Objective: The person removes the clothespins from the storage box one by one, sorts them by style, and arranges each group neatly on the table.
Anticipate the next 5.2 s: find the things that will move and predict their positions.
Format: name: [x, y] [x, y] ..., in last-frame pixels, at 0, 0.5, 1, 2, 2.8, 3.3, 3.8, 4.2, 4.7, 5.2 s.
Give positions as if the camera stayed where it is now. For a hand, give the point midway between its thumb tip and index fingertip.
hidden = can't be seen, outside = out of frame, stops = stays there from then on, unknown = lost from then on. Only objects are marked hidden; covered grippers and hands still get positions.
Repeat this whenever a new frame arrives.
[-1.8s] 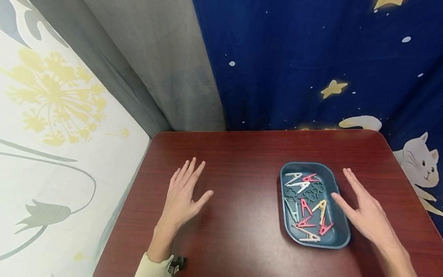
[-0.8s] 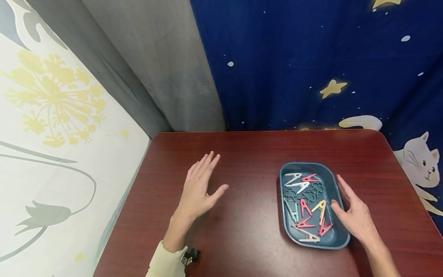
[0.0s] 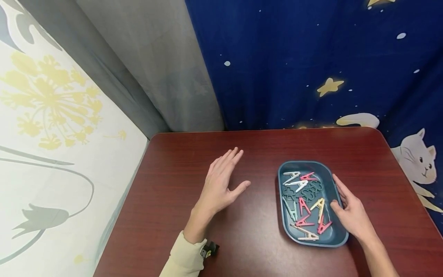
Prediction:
left hand: [243, 167] [260, 168] [281, 170] [313, 183] [320, 195] [319, 199] [319, 202] stops

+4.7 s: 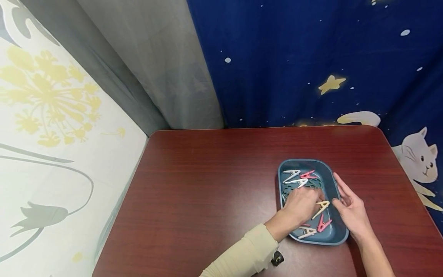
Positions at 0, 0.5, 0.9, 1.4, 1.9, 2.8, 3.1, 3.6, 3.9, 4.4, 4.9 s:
yellow clothespin: [323, 206] [325, 204] [326, 202] [326, 198] [326, 192] [284, 164] [268, 161] [255, 164] [252, 165] stops
left hand: [319, 202] [322, 201] [324, 198] [326, 195] [324, 186] [277, 159] [261, 158] [248, 161] [245, 163] [245, 166] [246, 167]

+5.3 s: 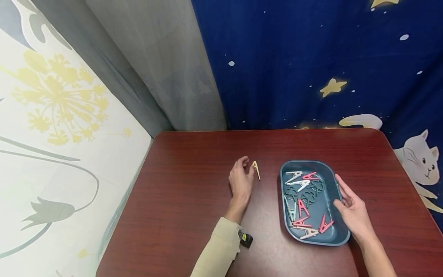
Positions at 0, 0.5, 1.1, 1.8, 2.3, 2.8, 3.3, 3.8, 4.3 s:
white clothespin: [301, 184] [301, 184] [301, 184] [301, 184] [301, 184] [301, 184] [306, 184] [311, 188] [314, 194]
left hand: [246, 162] [251, 145] [278, 147] [301, 166] [304, 173] [305, 177] [305, 181] [309, 188] [312, 195]

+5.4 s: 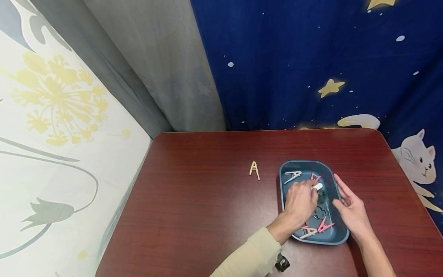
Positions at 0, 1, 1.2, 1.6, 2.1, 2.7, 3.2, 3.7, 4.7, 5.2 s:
white clothespin: [316, 187] [321, 187] [322, 187] [321, 185] [315, 178] [291, 165] [264, 160] [247, 162] [239, 167] [239, 168]
left hand: [313, 187] [316, 179] [317, 179] [315, 180] [309, 172] [281, 160] [254, 157] [237, 162] [231, 169] [230, 170]

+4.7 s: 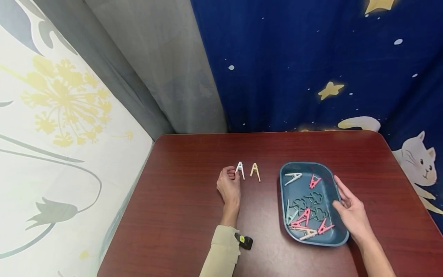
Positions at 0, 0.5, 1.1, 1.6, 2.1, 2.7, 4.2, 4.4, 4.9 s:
pale gray-green clothespin: [294, 177] [294, 177] [294, 177] [294, 177] [294, 177] [294, 177] [299, 177] [302, 179] [305, 179]
left hand: [232, 171] [231, 172] [230, 171] [242, 151] [264, 146] [298, 158] [294, 177] [294, 177] [297, 180]

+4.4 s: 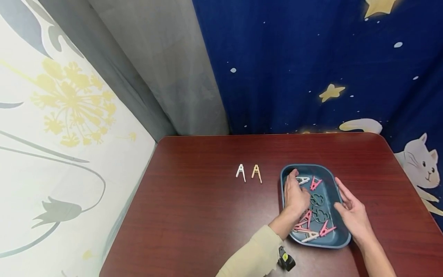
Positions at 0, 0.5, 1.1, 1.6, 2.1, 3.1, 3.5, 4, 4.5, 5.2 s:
pale gray-green clothespin: [303, 180] [306, 180] [309, 180] [311, 181] [313, 185] [323, 182] [322, 180] [286, 163] [249, 159] [227, 167]
left hand: [296, 179] [299, 181] [303, 181] [307, 183] [308, 183] [318, 176] [315, 174] [280, 159] [242, 156] [219, 165]

